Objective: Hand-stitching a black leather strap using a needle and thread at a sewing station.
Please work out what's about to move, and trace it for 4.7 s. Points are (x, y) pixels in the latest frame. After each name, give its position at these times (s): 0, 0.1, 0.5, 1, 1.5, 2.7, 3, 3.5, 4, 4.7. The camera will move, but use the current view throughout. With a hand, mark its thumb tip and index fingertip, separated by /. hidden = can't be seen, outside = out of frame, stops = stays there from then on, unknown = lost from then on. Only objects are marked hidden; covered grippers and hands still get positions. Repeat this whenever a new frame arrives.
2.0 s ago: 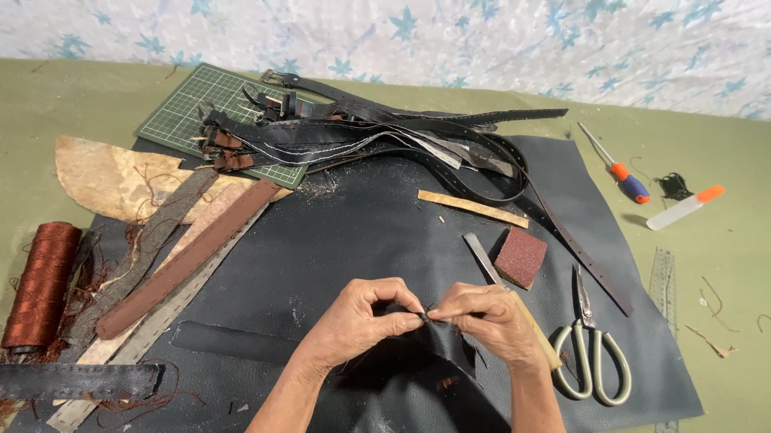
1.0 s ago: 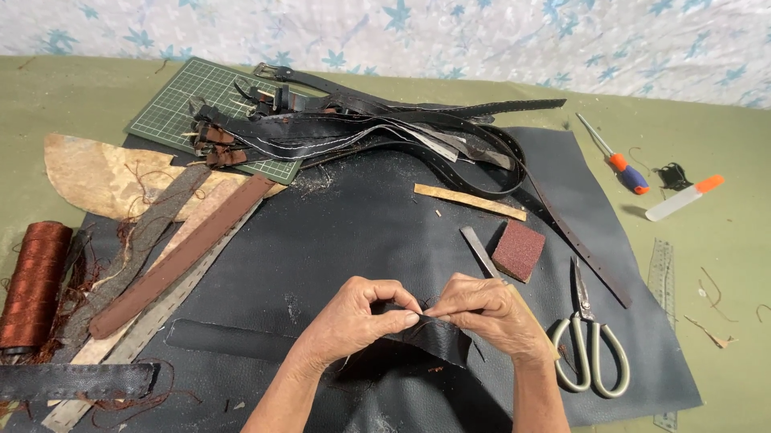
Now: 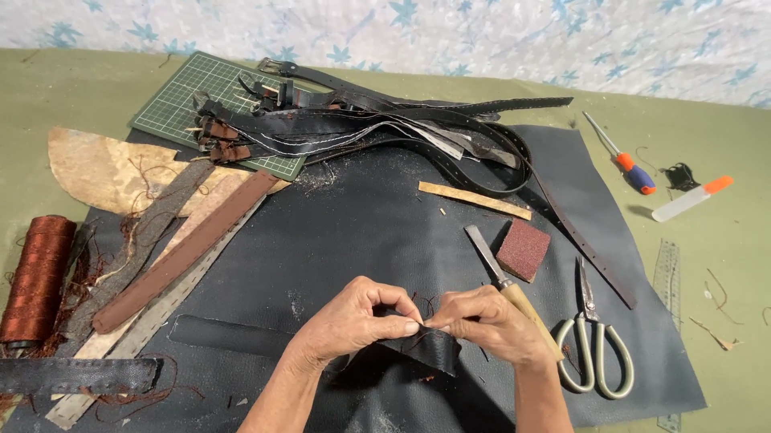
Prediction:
black leather strap: (410, 344) (409, 344) (404, 336) (396, 329) (397, 304) (325, 330) (323, 330) (314, 330) stops
left hand: (415, 328)/(417, 336) (416, 329)/(417, 336) (405, 320)/(410, 328) (399, 311)/(400, 319) (394, 270)/(390, 254) (413, 285)/(415, 277) (407, 275)/(405, 267) (388, 260)/(386, 255) (394, 272)/(390, 264) (405, 281)/(405, 276)
right hand: (438, 329)/(425, 332) (437, 330)/(424, 332) (436, 321)/(417, 321) (423, 314)/(415, 311) (435, 288)/(418, 281) (429, 290)/(421, 278) (415, 292)/(412, 267) (413, 285)/(402, 259) (417, 294)/(406, 262) (432, 300)/(416, 274)

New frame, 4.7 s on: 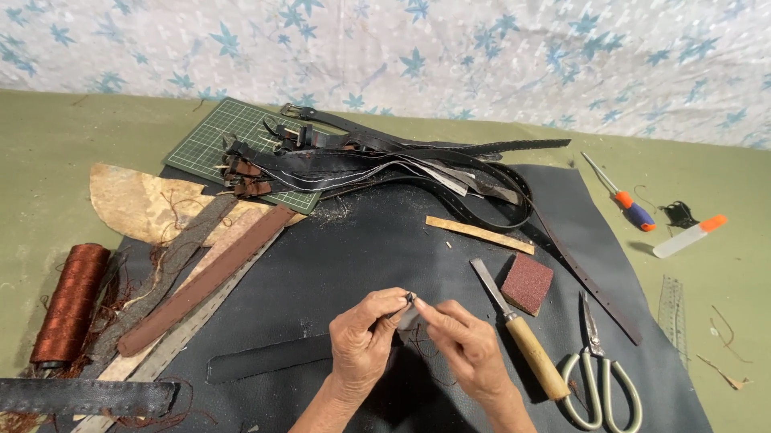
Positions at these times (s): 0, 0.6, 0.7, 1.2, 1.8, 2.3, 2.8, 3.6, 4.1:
black leather strap: (316, 349) (316, 349) (317, 349) (404, 319) (407, 338) (405, 354) (402, 346) (368, 322) (364, 317)
left hand: (406, 308)/(405, 303) (402, 302)/(402, 296) (401, 301)/(401, 296) (374, 271)/(407, 269) (415, 340)/(406, 339) (406, 329)/(405, 348) (401, 327)/(404, 336) (380, 332)/(359, 360) (373, 321)/(379, 344)
right hand: (431, 327)/(416, 302) (427, 322)/(413, 296) (423, 326)/(411, 296) (430, 322)/(421, 296) (428, 347)/(418, 326) (432, 354)/(420, 334) (434, 334)/(414, 324) (409, 329)/(398, 320) (404, 345)/(386, 322)

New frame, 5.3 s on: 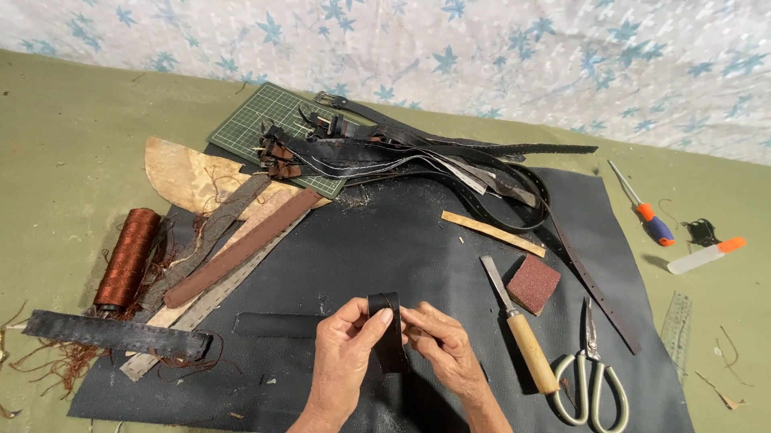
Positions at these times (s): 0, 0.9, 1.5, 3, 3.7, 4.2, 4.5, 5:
black leather strap: (383, 306) (391, 299) (390, 298) (392, 294) stops
left hand: (390, 312)/(399, 316) (401, 308)/(395, 326) (397, 303)/(403, 316) (399, 301)/(397, 318) (407, 297)/(406, 313) stops
right hand: (416, 332)/(398, 310) (419, 333)/(406, 309) (422, 328)/(407, 306) (425, 317)/(413, 301) (421, 322)/(407, 297) (423, 320)/(416, 298) (415, 322)/(404, 298) (422, 322)/(412, 297)

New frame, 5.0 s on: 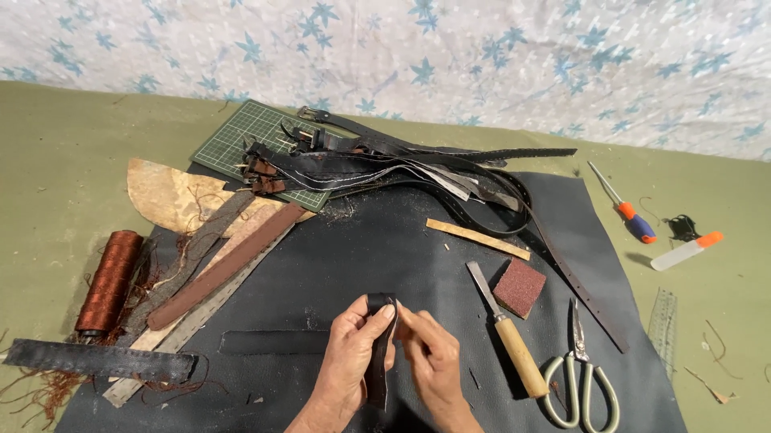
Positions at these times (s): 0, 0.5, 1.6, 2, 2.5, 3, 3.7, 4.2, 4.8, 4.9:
black leather strap: (381, 302) (373, 302) (378, 304) (379, 305) (378, 303) (383, 306) (420, 329) (429, 325) (420, 320) (420, 322)
wooden-handled stitching awl: hidden hidden hidden hidden (406, 373) (396, 337) hidden hidden hidden hidden
left hand: (392, 307)/(395, 317) (383, 307)/(382, 309) (378, 298)/(370, 322) (377, 300)/(372, 322) (377, 301)/(373, 327) (380, 307)/(380, 331) (404, 278)/(429, 291) (365, 315)/(363, 322) (345, 291)/(346, 308) (389, 301)/(378, 312)
right hand: (408, 331)/(396, 307) (395, 331)/(388, 307) (395, 340)/(388, 335) (394, 340)/(392, 333) (393, 341)/(392, 351) (395, 338)/(395, 344) (452, 327)/(441, 318) (488, 316)/(483, 308) (448, 312)/(439, 299) (440, 316)/(429, 307)

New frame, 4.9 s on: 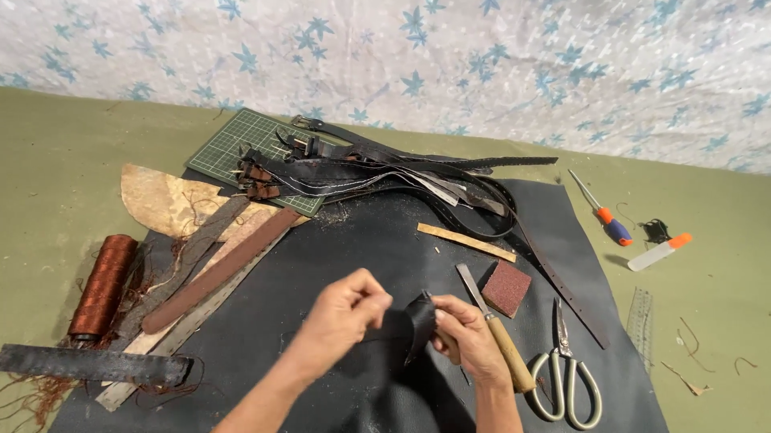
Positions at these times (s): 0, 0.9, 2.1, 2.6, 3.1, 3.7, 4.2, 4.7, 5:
black leather strap: (416, 321) (407, 332) (411, 336) (410, 335) (410, 338) (409, 336) (411, 318) (397, 307) (395, 303)
left hand: (387, 298)/(377, 309) (404, 293)/(400, 301) (402, 308)/(402, 319) (399, 309)/(422, 303) (408, 324)/(415, 314) (404, 317)/(412, 309) (398, 316)/(409, 315) (388, 321)/(381, 322) (394, 306)/(395, 309)
right hand: (434, 314)/(424, 306) (419, 327)/(407, 323) (414, 330)/(410, 331) (417, 327)/(410, 329) (415, 329)/(412, 333) (416, 328)/(405, 326) (414, 340)/(403, 335) (411, 326)/(396, 311) (407, 323)/(396, 304)

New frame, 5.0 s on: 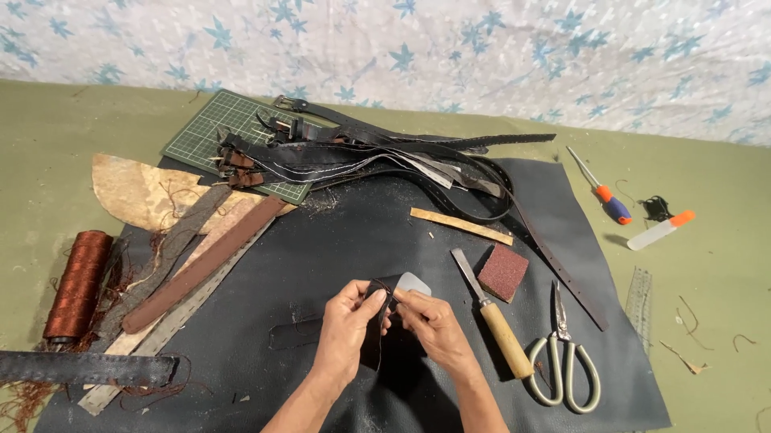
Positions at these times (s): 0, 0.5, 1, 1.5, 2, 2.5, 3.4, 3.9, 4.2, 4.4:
black leather strap: (385, 289) (382, 285) (381, 287) (379, 285) (390, 273) (389, 271) (392, 279) stops
wooden-handled stitching awl: hidden hidden hidden (395, 308) (426, 340) hidden hidden hidden hidden (405, 344)
left hand: (384, 293)/(385, 296) (375, 290)/(371, 291) (370, 290)/(357, 296) (374, 291)/(373, 292) (385, 278)/(384, 280) (374, 273)/(352, 254) (383, 295)/(378, 279) (387, 285)/(385, 271) (374, 281)/(375, 283) (368, 280)/(372, 284)
right hand: (399, 309)/(387, 290) (402, 303)/(389, 287) (403, 292)/(386, 287) (390, 306)/(382, 291) (401, 297)/(392, 282) (406, 286)/(395, 269) (401, 295)/(392, 273) (394, 298)/(382, 274) (388, 295)/(381, 280) (384, 298)/(374, 282)

